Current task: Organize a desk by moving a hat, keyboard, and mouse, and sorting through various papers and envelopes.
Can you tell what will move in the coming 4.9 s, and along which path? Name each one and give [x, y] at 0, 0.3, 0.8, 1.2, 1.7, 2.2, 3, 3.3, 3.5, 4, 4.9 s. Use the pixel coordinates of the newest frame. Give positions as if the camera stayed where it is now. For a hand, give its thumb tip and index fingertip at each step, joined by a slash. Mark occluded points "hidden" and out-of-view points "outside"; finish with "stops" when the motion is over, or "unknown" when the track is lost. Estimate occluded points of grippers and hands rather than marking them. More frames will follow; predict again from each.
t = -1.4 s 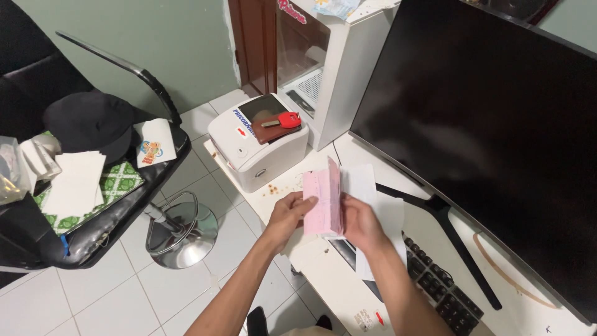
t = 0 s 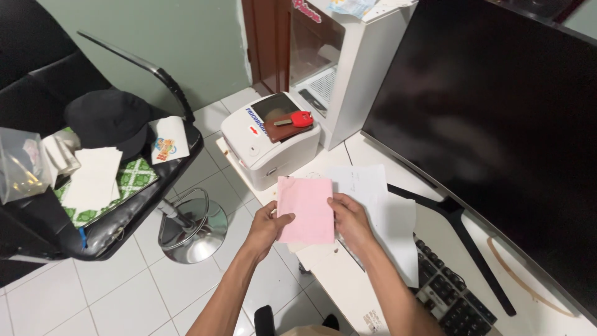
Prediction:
pink folded papers: [306, 211] [320, 209] [332, 202] [362, 194] [355, 192] stops
stack of cream envelopes: [299, 247] [299, 247] [299, 247] [299, 247] [299, 226] [293, 212] [309, 219] [314, 221] [313, 219] [308, 219] [296, 207]
left hand: [295, 216]/[294, 210] [313, 214]/[311, 203] [306, 210]/[308, 208] [292, 226]/[273, 230] [290, 236]/[284, 241] [290, 221]/[285, 214] [293, 221]/[296, 215] [298, 222]/[300, 217] [298, 221]/[299, 216] [293, 221]/[295, 218] [289, 217]/[279, 207]
right hand: [329, 201]/[326, 197] [333, 211]/[332, 207] [343, 206]/[340, 206] [370, 195]/[374, 197] [344, 210]/[348, 198] [309, 227]/[310, 216] [320, 220]/[319, 212] [322, 221]/[320, 214] [324, 222]/[321, 216] [320, 225]/[316, 219] [311, 222]/[322, 211]

